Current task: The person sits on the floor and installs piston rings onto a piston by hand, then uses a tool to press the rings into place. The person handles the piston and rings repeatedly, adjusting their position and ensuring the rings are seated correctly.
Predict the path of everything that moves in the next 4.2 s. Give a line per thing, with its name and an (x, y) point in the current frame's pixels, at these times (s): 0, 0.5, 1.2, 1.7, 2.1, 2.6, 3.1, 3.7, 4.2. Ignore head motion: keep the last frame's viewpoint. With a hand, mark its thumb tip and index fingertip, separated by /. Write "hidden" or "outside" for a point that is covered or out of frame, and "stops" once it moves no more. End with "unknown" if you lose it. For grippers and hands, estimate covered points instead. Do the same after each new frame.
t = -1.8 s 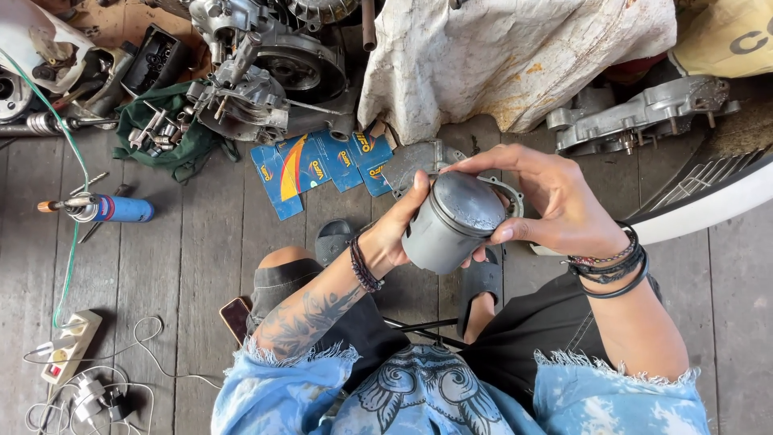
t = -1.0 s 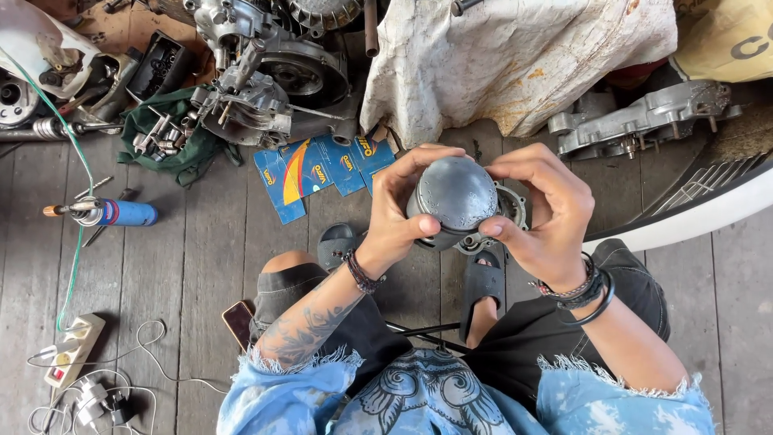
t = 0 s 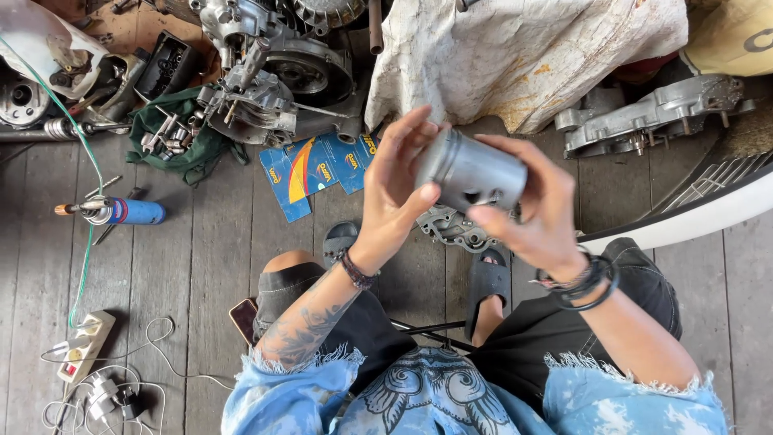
silver metal piston with rings: (475, 174) (503, 221) (502, 233) (502, 225) (500, 234) (492, 243) (491, 247) (489, 252) (499, 255)
left hand: (443, 189)/(426, 112) (477, 255)/(476, 186) (469, 261)/(484, 206) (482, 275)/(480, 185) (470, 266)/(475, 197) (470, 279)/(480, 210) (464, 288)/(485, 203) (464, 285)/(482, 208) (474, 292)/(480, 220)
right hand: (471, 218)/(479, 141) (537, 198)/(488, 200) (475, 272)/(487, 197) (487, 262)/(503, 199) (508, 264)/(498, 200) (509, 271)/(485, 203) (509, 281)/(480, 194) (499, 282)/(481, 192) (506, 292)/(488, 196)

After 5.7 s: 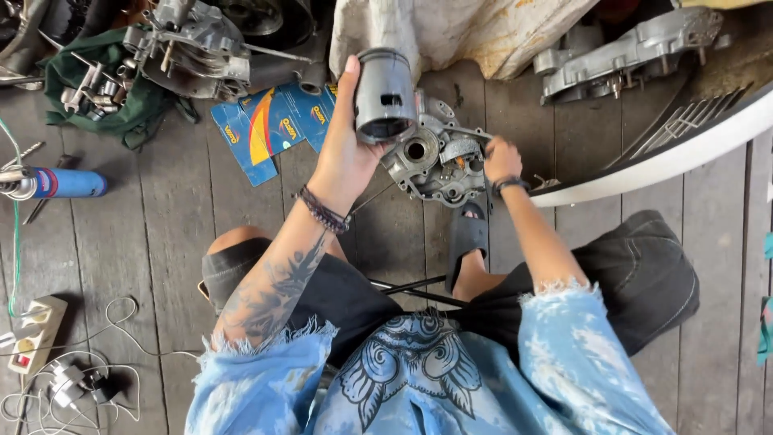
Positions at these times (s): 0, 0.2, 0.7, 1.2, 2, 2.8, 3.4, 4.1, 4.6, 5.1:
silver metal piston with rings: (385, 97) (380, 99) (362, 100) (387, 103) (383, 127) (398, 128) (395, 122) (404, 121) (397, 117) (400, 126)
small dark-handled brush: hidden hidden hidden (512, 65) (471, 159) (473, 157) (477, 154) (472, 111) (482, 114) (471, 161)
left hand: (349, 68)/(388, 68) (351, 47)/(384, 70) (311, 39)/(385, 40) (357, 59)/(399, 25) (428, 151)/(368, 27) (434, 159)/(406, 44) (432, 157)/(391, 50) (428, 150)/(403, 25) (422, 141)/(395, 28) (432, 144)/(411, 46)
right hand: (495, 160)/(488, 153) (482, 151)/(502, 150) (516, 143)/(517, 141) (482, 58)/(499, 66) (422, 162)/(430, 155) (423, 152)/(435, 151) (434, 158)/(446, 161) (458, 106)/(466, 119) (454, 111)/(466, 120) (425, 155)/(443, 151)

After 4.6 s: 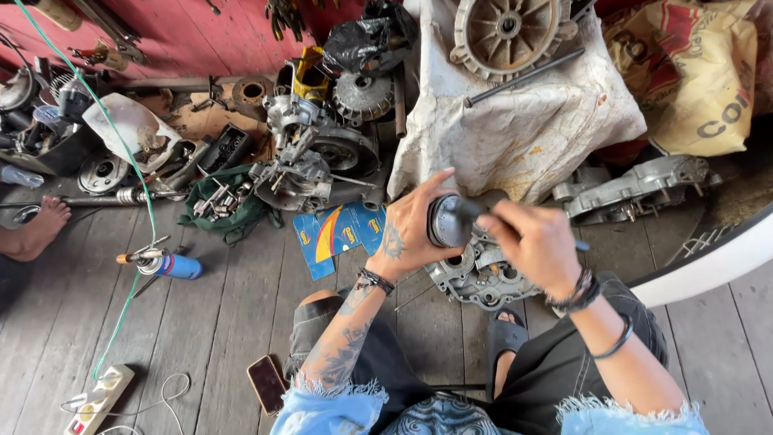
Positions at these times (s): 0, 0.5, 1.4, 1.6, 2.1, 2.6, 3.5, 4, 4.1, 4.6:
silver metal piston with rings: (448, 221) (449, 226) (449, 220) (450, 224) (443, 220) (439, 220) (448, 267) (477, 332) (472, 346) (469, 404)
small dark-handled brush: (504, 221) (498, 250) (501, 236) (510, 218) (498, 234) (502, 237) (510, 277) (545, 376) (542, 386) outside
left hand: (464, 239)/(449, 172) (471, 240)/(458, 181) (463, 244)/(451, 172) (466, 246)/(457, 173) (465, 245)/(451, 171) (461, 269)/(446, 169) (433, 258)/(454, 229) (442, 316)/(478, 294) (446, 335)/(465, 293) (453, 406)/(476, 342)
right hand: (485, 218)/(493, 226) (466, 244)/(479, 244) (478, 233)/(486, 239) (489, 218)/(502, 218) (478, 235)/(487, 243) (488, 238)/(494, 247) (475, 296)/(497, 270) (553, 370)/(544, 350) (545, 388)/(532, 367) outside

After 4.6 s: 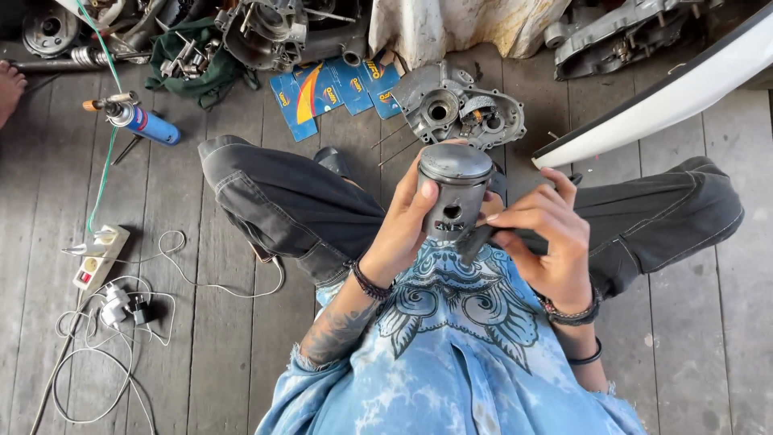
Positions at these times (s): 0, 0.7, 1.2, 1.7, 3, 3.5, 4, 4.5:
silver metal piston with rings: (452, 191) (425, 192) (407, 190) (408, 190) (411, 188) (430, 204) (425, 207) (412, 189)
small dark-handled brush: (502, 222) (508, 219) (481, 231) (489, 232) (465, 235) (498, 224) (498, 223) (494, 235)
left hand: (436, 183)/(459, 138) (441, 225)/(420, 139) (398, 214)/(408, 144) (403, 220)/(407, 136) (420, 194)/(408, 145) (419, 188)/(437, 149) (430, 216)/(427, 159) (383, 187)/(403, 131)
right hand: (487, 230)/(488, 219) (497, 215)/(496, 210) (469, 226)/(470, 225) (476, 222)/(474, 223) (453, 236)/(458, 233) (482, 221)/(481, 215) (483, 221)/(490, 223) (479, 237)/(478, 230)

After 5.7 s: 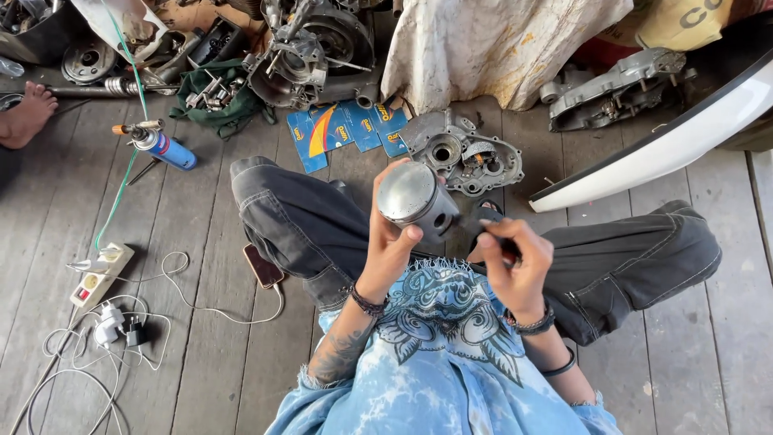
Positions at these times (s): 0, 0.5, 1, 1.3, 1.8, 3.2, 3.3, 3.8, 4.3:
silver metal piston with rings: (418, 203) (421, 200) (428, 205) (429, 207) (426, 208) (433, 232) (430, 228) (433, 222) (433, 209)
small dark-handled brush: (495, 238) (491, 235) (502, 229) (496, 233) (499, 227) (503, 240) (492, 255) (497, 242) (482, 255)
left hand: (420, 232)/(407, 157) (429, 227)/(410, 158) (438, 231)/(415, 161) (443, 232)/(419, 165) (437, 235)/(412, 165) (439, 255)/(438, 188) (433, 247)/(437, 183) (437, 234)/(435, 166) (445, 217)/(429, 157)
right hand: (483, 228)/(482, 230) (477, 235)/(480, 232) (481, 238)/(484, 235) (471, 244)/(473, 241) (495, 225)/(489, 221) (495, 234)/(491, 232) (477, 249)/(478, 245) (485, 238)/(486, 235) (467, 245)/(468, 246)

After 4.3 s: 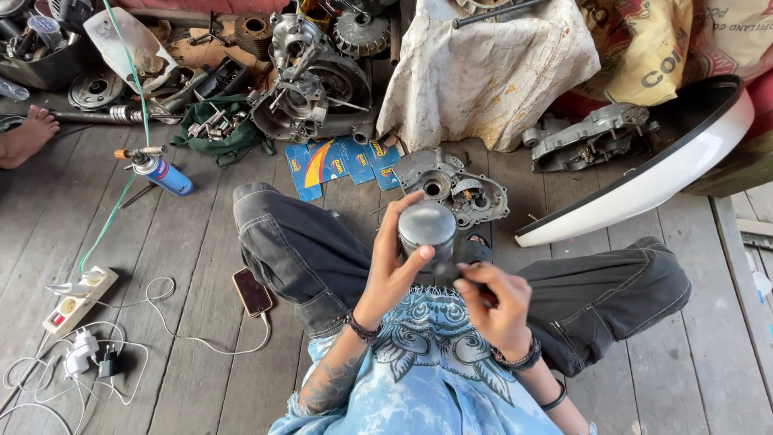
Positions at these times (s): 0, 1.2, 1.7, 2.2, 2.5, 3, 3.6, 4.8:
silver metal piston with rings: (426, 238) (440, 222) (444, 223) (438, 221) (448, 227) (436, 221) (435, 229) (439, 232)
small dark-handled brush: (471, 283) (497, 263) (506, 257) (475, 274) (469, 275) (484, 254) (489, 253) (506, 257)
left hand: (437, 245)/(423, 191) (434, 243)/(418, 210) (437, 249)/(428, 208) (398, 235)/(419, 208) (428, 248)/(432, 208) (424, 249)/(419, 199) (418, 258)/(421, 207) (433, 258)/(421, 212)
right hand: (457, 273)/(458, 274) (483, 253)/(485, 255) (498, 249)/(495, 248) (462, 267)/(464, 265) (460, 270)/(460, 263) (476, 256)/(475, 246) (481, 257)/(482, 247) (462, 292)/(483, 264)

